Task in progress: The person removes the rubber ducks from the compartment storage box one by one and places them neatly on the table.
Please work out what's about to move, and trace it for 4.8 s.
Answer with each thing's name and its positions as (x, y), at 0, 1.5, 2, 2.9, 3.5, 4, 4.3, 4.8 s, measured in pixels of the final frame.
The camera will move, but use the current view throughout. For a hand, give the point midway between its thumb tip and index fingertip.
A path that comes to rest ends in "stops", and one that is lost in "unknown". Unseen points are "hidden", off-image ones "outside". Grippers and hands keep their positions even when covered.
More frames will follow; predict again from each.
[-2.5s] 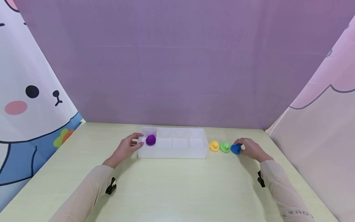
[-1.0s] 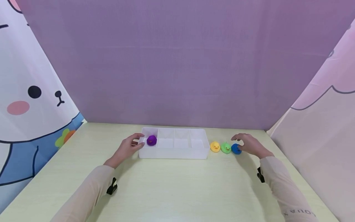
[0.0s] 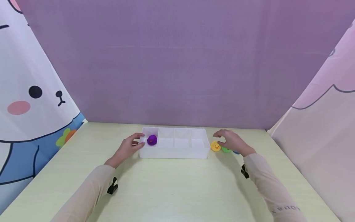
right hand: (215, 141) (181, 139) (171, 137) (156, 135) (150, 135) (148, 137) stops

